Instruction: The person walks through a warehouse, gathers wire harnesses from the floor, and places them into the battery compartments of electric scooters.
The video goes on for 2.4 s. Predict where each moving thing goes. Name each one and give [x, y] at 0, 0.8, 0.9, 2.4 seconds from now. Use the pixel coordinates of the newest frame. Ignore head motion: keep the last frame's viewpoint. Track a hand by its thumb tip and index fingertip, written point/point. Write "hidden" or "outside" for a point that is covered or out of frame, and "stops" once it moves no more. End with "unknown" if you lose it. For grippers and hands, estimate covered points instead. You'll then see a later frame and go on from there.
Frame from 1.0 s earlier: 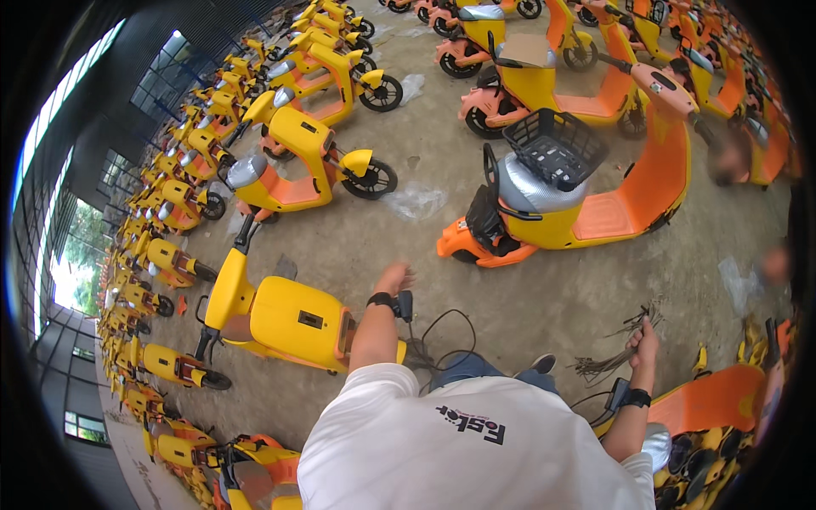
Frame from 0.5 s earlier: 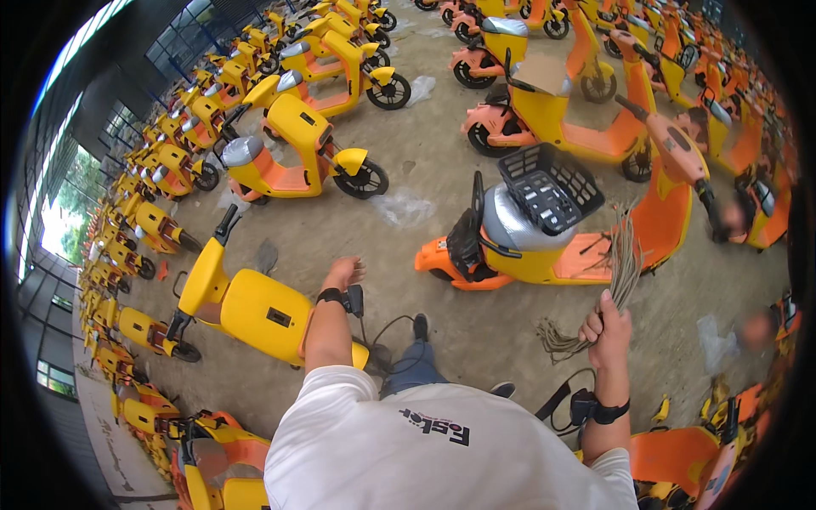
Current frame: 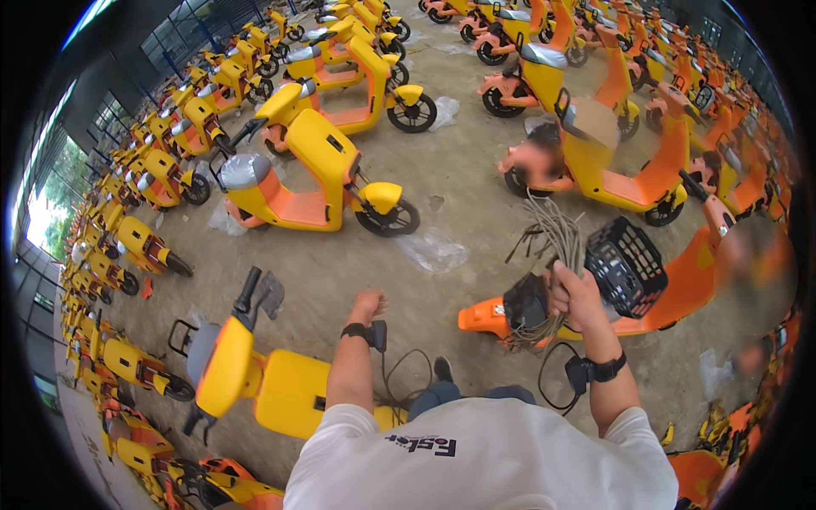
bundle of grey wire harnesses: [558, 270] [505, 166] [509, 169] [475, 31]
left hand: [380, 290]/[384, 293] [346, 191]/[351, 194] [349, 183]/[354, 186] [380, 49]/[382, 53]
right hand: [560, 264]/[566, 283] [501, 154]/[503, 162] [506, 151]/[508, 160] [473, 27]/[474, 29]

